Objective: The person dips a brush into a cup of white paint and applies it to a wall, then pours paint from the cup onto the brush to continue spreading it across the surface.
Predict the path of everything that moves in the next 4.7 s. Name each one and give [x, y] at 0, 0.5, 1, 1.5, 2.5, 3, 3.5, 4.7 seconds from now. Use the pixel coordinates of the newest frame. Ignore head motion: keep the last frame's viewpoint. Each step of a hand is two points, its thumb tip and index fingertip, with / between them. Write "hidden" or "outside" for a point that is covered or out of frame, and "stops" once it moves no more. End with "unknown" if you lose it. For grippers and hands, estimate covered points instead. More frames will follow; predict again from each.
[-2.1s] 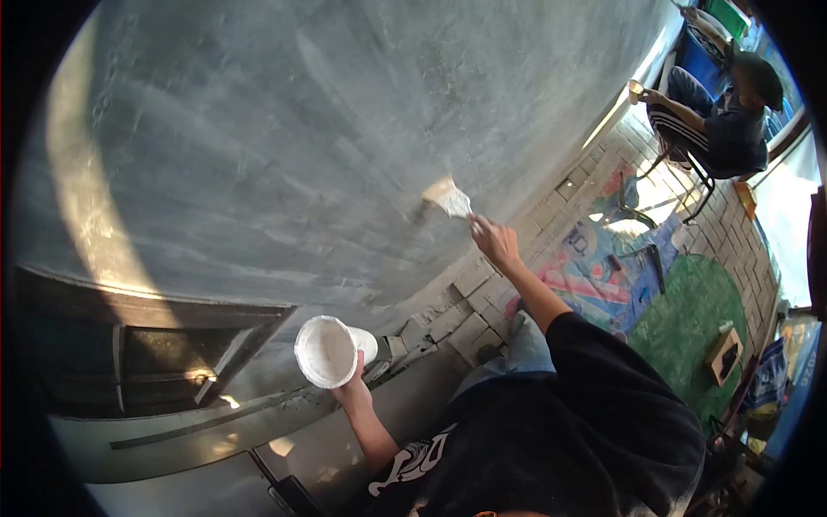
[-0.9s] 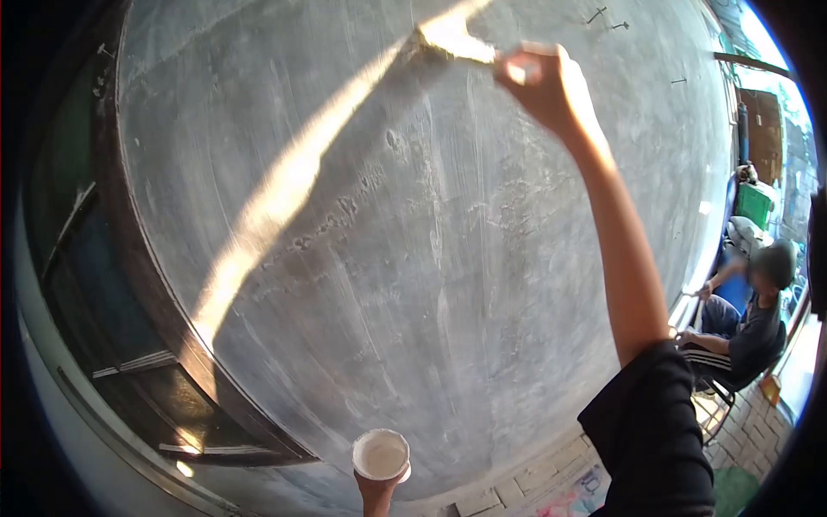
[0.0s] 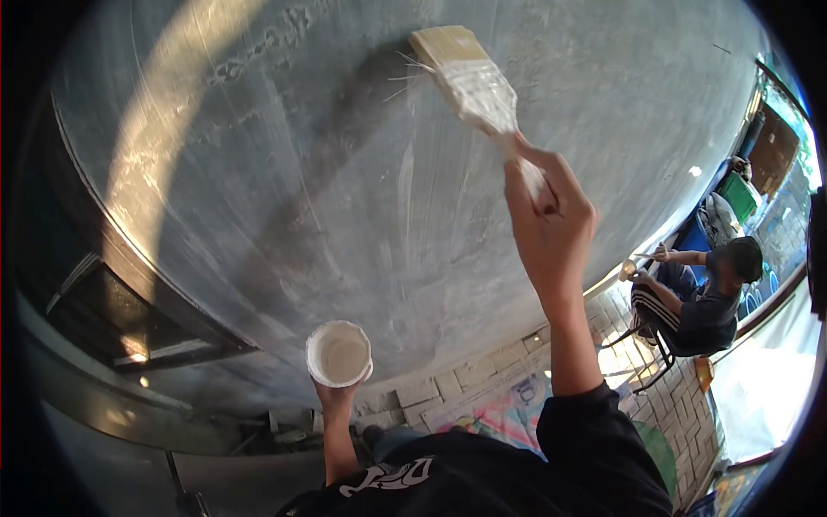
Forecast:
white plastic paint cup: [340, 354] [332, 376] [349, 352] [371, 353] [366, 358] [369, 354] [372, 350] [390, 358]
wide paintbrush: [481, 96] [434, 315] [439, 354] [439, 369] [434, 369] [444, 389] [436, 363] [454, 382]
left hand: [369, 369]/[330, 342] [354, 387]/[325, 369] [362, 357]/[329, 335] [381, 357]/[352, 332] [379, 357]/[351, 334] unknown
right hand: [514, 186]/[522, 158] [451, 349]/[450, 335] [449, 378]/[450, 367] [444, 385]/[440, 381] [440, 382]/[442, 380] [443, 398]/[446, 398] [450, 378]/[450, 373] [457, 392]/[458, 394]

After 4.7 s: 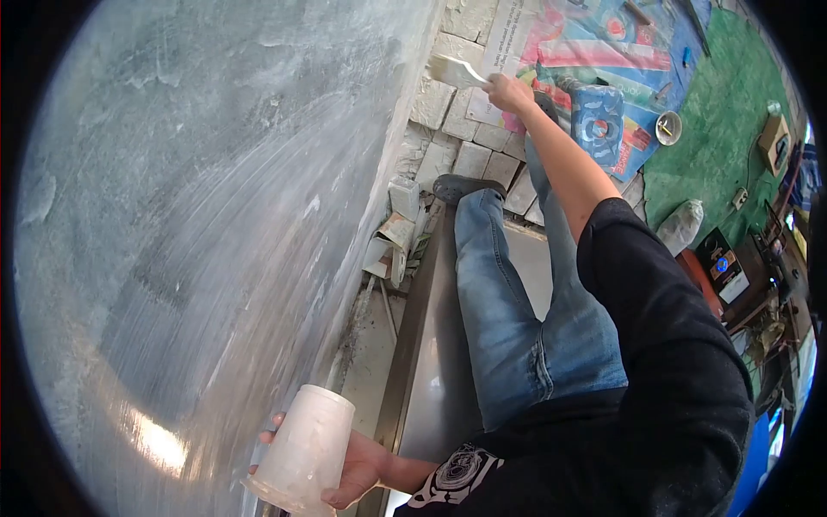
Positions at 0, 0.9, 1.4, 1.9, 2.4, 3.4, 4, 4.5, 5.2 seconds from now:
white plastic paint cup: [305, 448] [318, 443] [302, 502] outside outside hidden hidden hidden hidden
wide paintbrush: [460, 75] [424, 88] [326, 231] [399, 97] [718, 347] hidden hidden hidden hidden
left hand: [314, 498]/[248, 460] [329, 489]/[253, 454] outside/[249, 501] outside outside unknown
right hand: [483, 89]/[486, 85] [454, 114]/[457, 111] [426, 240]/[412, 216] [447, 120]/[457, 114] [762, 403]/[740, 338] unknown

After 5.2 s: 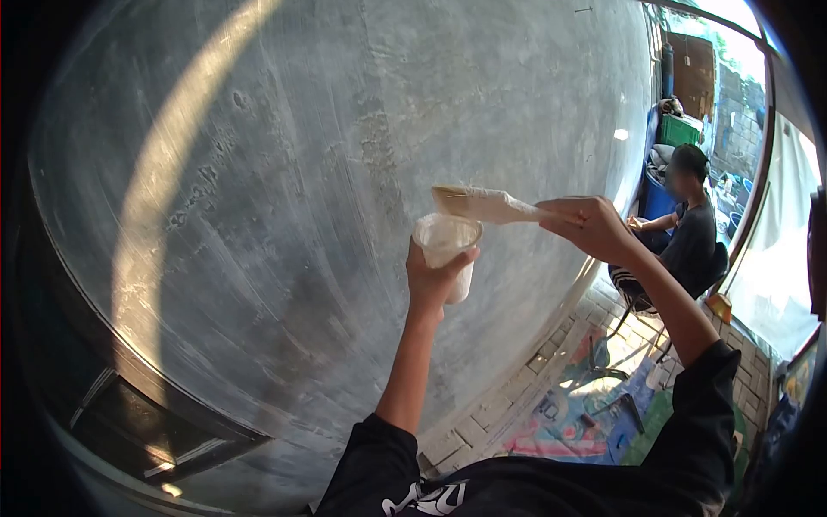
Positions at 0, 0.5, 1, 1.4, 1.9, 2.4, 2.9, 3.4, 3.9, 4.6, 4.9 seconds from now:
white plastic paint cup: [448, 249] [452, 243] [422, 268] [367, 376] [341, 411] [360, 399] [369, 389] [380, 383] [384, 378] [386, 393] [368, 412]
wide paintbrush: [494, 207] [496, 201] [465, 132] outside outside outside [426, 152] [412, 83] outside [462, 339] [437, 288]
left hand: [477, 253]/[444, 226] [484, 238]/[450, 214] [450, 274]/[416, 244] [394, 392]/[355, 356] [380, 416]/[336, 393] [389, 409]/[352, 381] [395, 401]/[360, 377] [406, 396]/[376, 372] [410, 390]/[380, 364] [410, 412]/[381, 383] [397, 428]/[364, 402]
right hand: [547, 224]/[539, 208] [553, 231]/[543, 203] [528, 164]/[517, 132] outside outside outside [477, 170]/[469, 154] [447, 59]/[440, 49] outside [480, 357]/[478, 352] [464, 291]/[458, 284]

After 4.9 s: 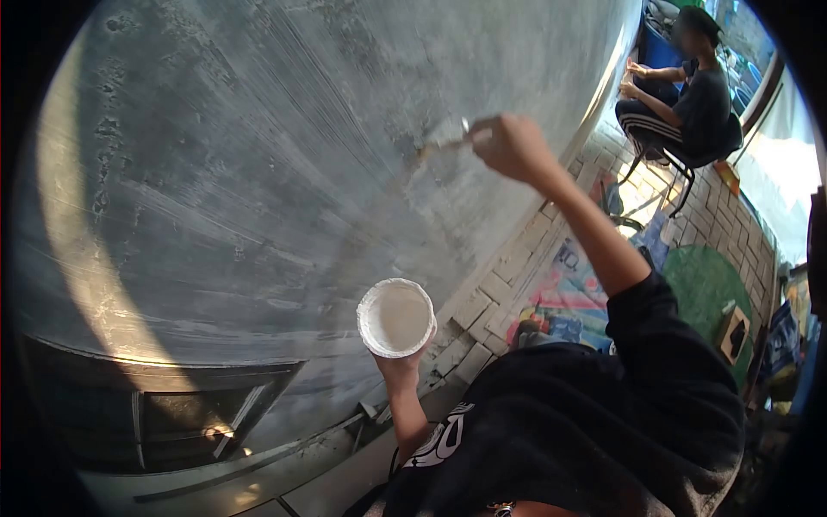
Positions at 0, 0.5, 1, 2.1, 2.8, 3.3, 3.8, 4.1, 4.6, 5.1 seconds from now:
white plastic paint cup: [397, 318] [383, 334] [382, 303] [391, 321] [413, 313] [418, 327] [399, 333] [402, 327] [418, 313] [431, 306]
wide paintbrush: [446, 143] [445, 129] [494, 242] [423, 205] [450, 235] [484, 250] [472, 235] [475, 233] [486, 249] [483, 243]
left hand: [435, 331]/[388, 306] [419, 344]/[366, 323] [408, 301]/[351, 292] [412, 323]/[364, 307] [435, 315]/[385, 298] [439, 326]/[389, 313] [417, 333]/[371, 319] [421, 327]/[376, 314] [434, 315]/[390, 302] [447, 312]/[406, 296]
right hand: [483, 142]/[472, 135] [477, 165]/[476, 162] [499, 250]/[507, 257] [441, 221]/[442, 230] [469, 249]/[469, 257] [485, 258]/[489, 263] [472, 245]/[477, 250] [476, 242]/[482, 245] [484, 253]/[489, 260] [483, 250]/[486, 256]

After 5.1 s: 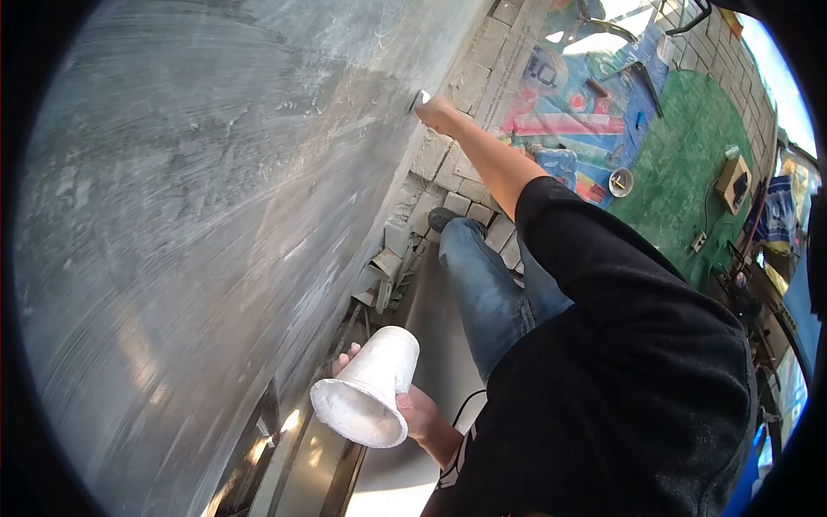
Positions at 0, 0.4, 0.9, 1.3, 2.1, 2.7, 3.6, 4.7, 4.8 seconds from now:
white plastic paint cup: [370, 385] [374, 377] [378, 377] [384, 374] [386, 374] [394, 362] [370, 365] [358, 357] [357, 351]
wide paintbrush: [421, 101] [448, 92] [450, 103] [433, 120] [446, 126] [426, 113] [316, 194] [282, 151] [289, 120]
left hand: [399, 394]/[321, 376] [402, 383]/[332, 367] [406, 386]/[338, 365] [411, 383]/[343, 361] [409, 384]/[344, 366] [419, 367]/[357, 348] [389, 373]/[326, 357] [375, 370]/[309, 354] [375, 365]/[309, 349]
right hand: [425, 114]/[431, 118] [439, 117]/[436, 114] [448, 116]/[448, 118] [415, 126]/[416, 124] [434, 133]/[431, 139] [430, 130]/[446, 140] [403, 199]/[416, 191] [379, 141]/[415, 138] [371, 125]/[399, 123]

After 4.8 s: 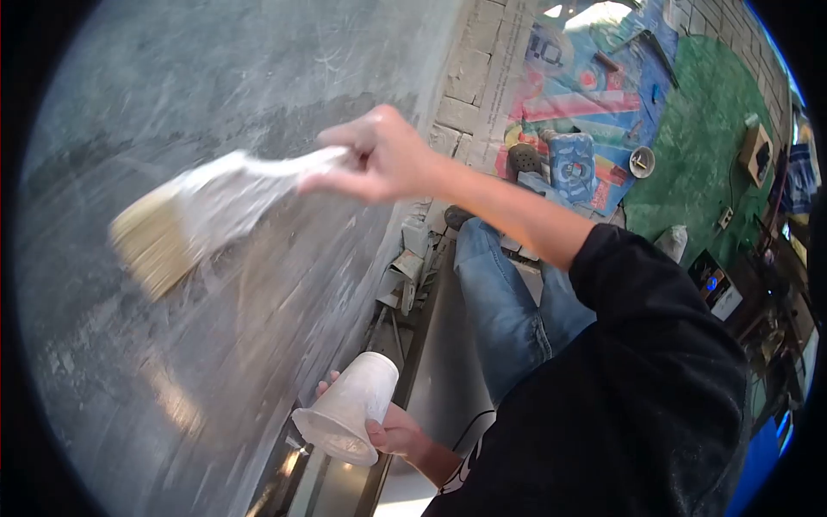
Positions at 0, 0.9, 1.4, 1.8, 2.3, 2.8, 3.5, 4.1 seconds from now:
white plastic paint cup: [350, 406] [388, 270] [363, 324] [367, 397] [372, 467] [353, 466] [342, 465] [371, 483]
wide paintbrush: [233, 196] [457, 104] [428, 123] [401, 149] hidden [289, 194] [345, 236] outside
left hand: [366, 423]/[306, 402] [397, 284]/[333, 277] [377, 347]/[316, 320] [389, 418]/[316, 387] [410, 472]/[334, 450] [385, 470]/[329, 453] [378, 469]/[327, 459] [408, 481]/[337, 485]
right hand: [322, 181]/[359, 166] [462, 113]/[479, 120] [442, 136]/[464, 147] [439, 173]/[468, 188] unknown

